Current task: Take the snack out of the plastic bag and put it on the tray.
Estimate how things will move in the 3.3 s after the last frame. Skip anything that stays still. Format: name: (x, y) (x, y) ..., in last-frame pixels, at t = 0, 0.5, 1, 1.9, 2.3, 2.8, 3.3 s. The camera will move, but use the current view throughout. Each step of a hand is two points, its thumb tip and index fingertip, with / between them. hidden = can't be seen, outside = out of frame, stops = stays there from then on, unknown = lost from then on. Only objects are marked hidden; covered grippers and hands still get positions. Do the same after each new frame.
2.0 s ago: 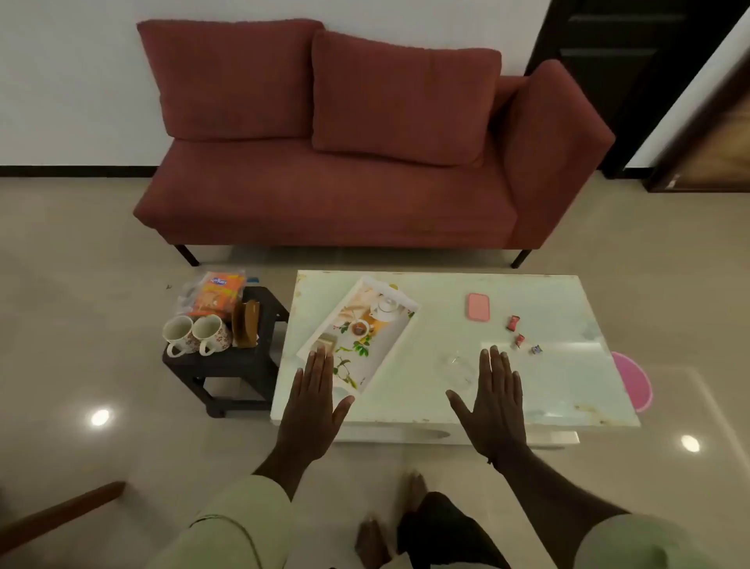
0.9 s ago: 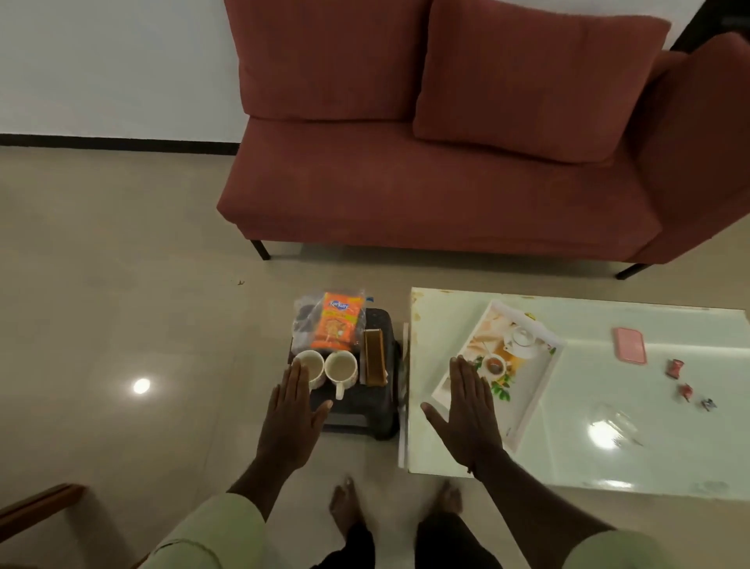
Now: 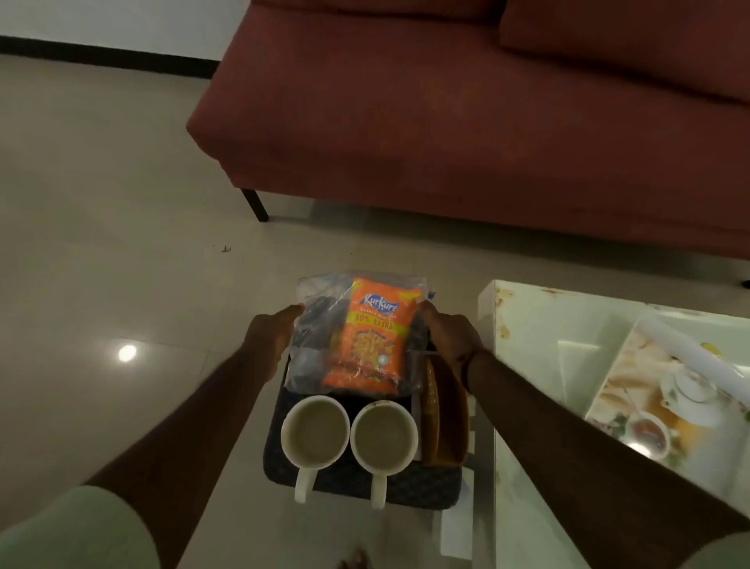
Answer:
clear zip bag with blue seal: (355, 334) (355, 257) hidden hidden hidden hidden hidden
orange Kurkure snack packet: (373, 336) (351, 285) hidden hidden hidden hidden hidden
left hand: (303, 305)/(301, 326) (274, 247)/(282, 251) unknown
right hand: (421, 296)/(415, 330) (419, 274)/(414, 267) unknown

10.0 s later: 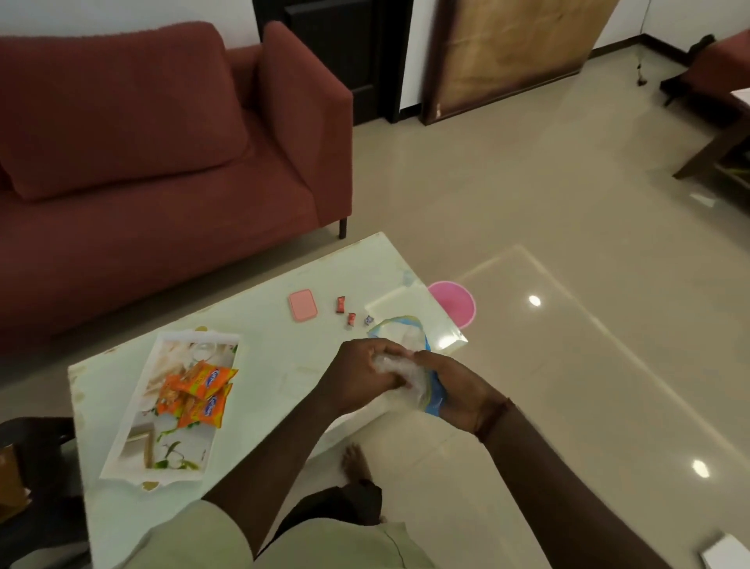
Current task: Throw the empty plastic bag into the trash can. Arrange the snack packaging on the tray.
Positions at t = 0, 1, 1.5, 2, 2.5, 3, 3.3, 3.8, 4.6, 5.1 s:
clear zip bag with blue seal: (404, 364) (478, 269) (445, 300) (449, 306) (449, 306) (449, 306) (449, 306) hidden hidden hidden
orange Kurkure snack packet: (204, 379) (204, 379) (204, 379) (204, 379) (204, 379) (204, 379) (204, 379) (204, 379) (204, 375) (183, 349)
left hand: (407, 380)/(412, 359) (480, 267)/(472, 260) (462, 289)/(459, 281) (446, 285)/(433, 268) (409, 300)/(389, 270) (335, 360)/(298, 338) (262, 413)/(213, 401) (127, 458)/(79, 433) (164, 385)/(169, 380) (180, 370)/(175, 373)
right hand: (407, 356)/(389, 352) (488, 272)/(484, 268) (445, 313)/(447, 299) (466, 280)/(473, 263) (453, 281)/(471, 250) (384, 327)/(393, 280) (317, 368)/(318, 316) (184, 411)/(196, 359) (204, 379)/(213, 390) (195, 339)/(193, 338)

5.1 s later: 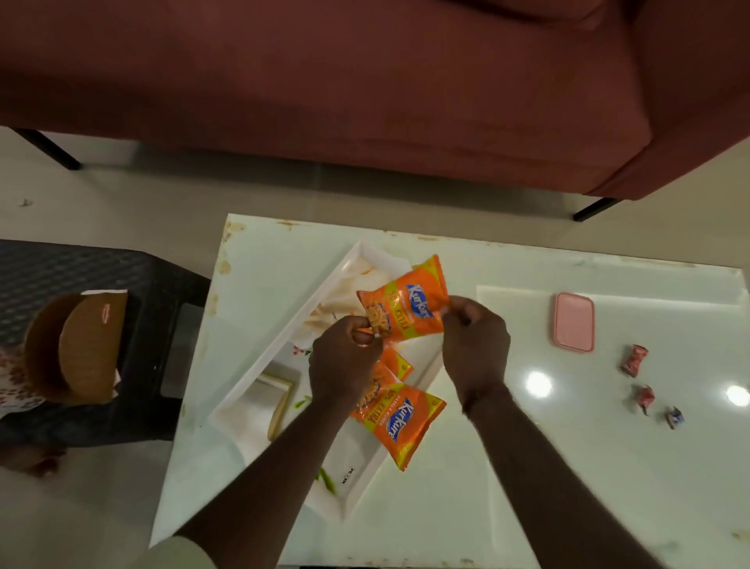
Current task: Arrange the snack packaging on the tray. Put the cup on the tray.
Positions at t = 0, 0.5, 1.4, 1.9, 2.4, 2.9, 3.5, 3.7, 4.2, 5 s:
orange Kurkure snack packet: (405, 302) (369, 267) (373, 260) stops
orange Kurkure snack packet: (397, 415) (397, 415) (398, 399) (434, 305) (439, 292) stops
orange Kurkure snack packet: (393, 364) (393, 364) (393, 364) (393, 364) (372, 364) (362, 359) (382, 310) (382, 318) stops
left hand: (388, 335)/(373, 330) (372, 304)/(358, 302) (375, 385)/(373, 384) (418, 332)/(420, 334) (354, 331)/(351, 332) (338, 361)/(341, 361) (376, 338)/(374, 348) (354, 353)/(339, 357) (308, 472)/(269, 386) outside
right hand: (446, 307)/(437, 300) (399, 238)/(394, 236) (409, 415)/(406, 407) (461, 279)/(449, 277) (436, 348)/(438, 337) (391, 366)/(387, 374) (407, 287)/(414, 270) (409, 311)/(438, 278) (415, 450)/(467, 366) (99, 524)/(230, 431)

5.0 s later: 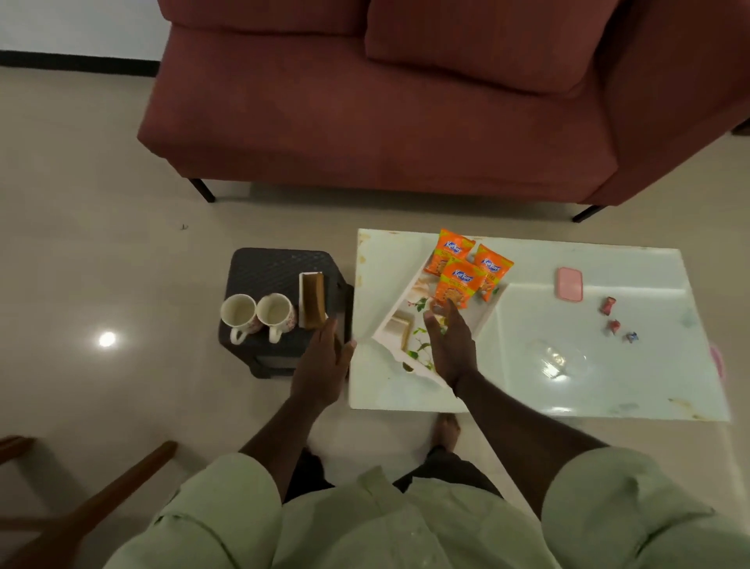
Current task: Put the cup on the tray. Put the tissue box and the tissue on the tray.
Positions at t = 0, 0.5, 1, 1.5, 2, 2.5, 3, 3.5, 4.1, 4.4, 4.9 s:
white floral mug: (240, 314) (240, 314) (240, 314) (251, 316) (252, 338) (398, 318) (423, 299) (429, 294) stops
white floral mug: (275, 314) (275, 314) (275, 314) (276, 310) (303, 337) (428, 333) (457, 317) stops
left hand: (353, 341)/(339, 325) (194, 329)/(215, 345) (221, 325)/(238, 337) (237, 332)/(245, 340) (237, 360)/(245, 372) (383, 332)/(383, 345) (413, 313)/(415, 325) (416, 308)/(416, 310) (300, 290)/(319, 276) (291, 277)/(326, 268) (310, 278)/(319, 275)
right hand: (428, 314)/(444, 300) (327, 317)/(308, 332) (288, 318)/(272, 333) (273, 329)/(260, 339) (295, 364)/(286, 376) (415, 353)/(403, 356) (446, 335)/(436, 336) (450, 327)/(446, 330) (334, 323)/(368, 313) (298, 325)/(333, 314) (303, 313)/(321, 310)

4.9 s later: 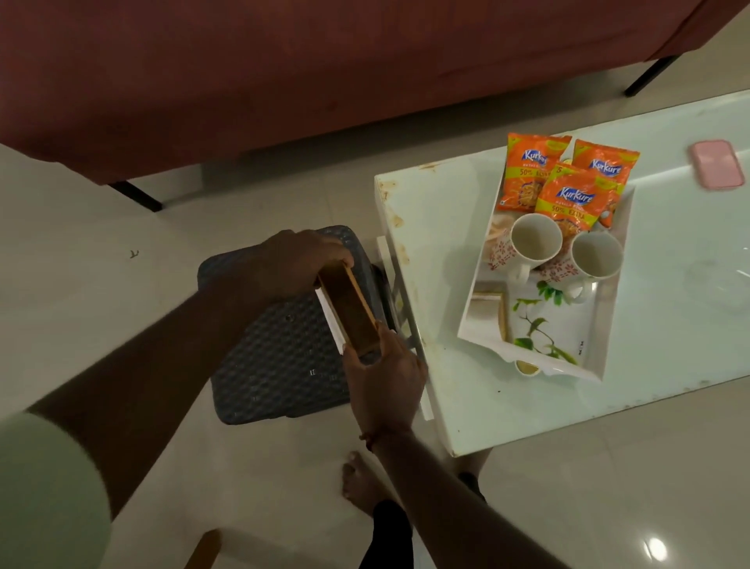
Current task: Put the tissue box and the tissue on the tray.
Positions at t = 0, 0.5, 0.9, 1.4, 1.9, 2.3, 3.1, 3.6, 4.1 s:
brown wooden tissue holder: (349, 307) (512, 318) (541, 332) (532, 325) stops
white folded tissue: (329, 319) (329, 319) (329, 319) (329, 319) (329, 319) (343, 309) (549, 329) (537, 326) (551, 321)
left hand: (338, 276)/(350, 267) (486, 318)/(490, 278) (512, 330)/(514, 297) (489, 321)/(496, 281) (324, 280)/(302, 264) (340, 292)/(319, 276) (513, 309)/(504, 312) (505, 299)/(493, 306) (489, 298)/(482, 297)
right hand: (346, 341)/(372, 324) (558, 357)/(578, 315) (580, 356)/(588, 323) (571, 359)/(595, 322) (357, 338)/(379, 320) (355, 338)/(367, 333) (591, 332)/(582, 336) (576, 323)/(584, 336) (629, 336)/(636, 334)

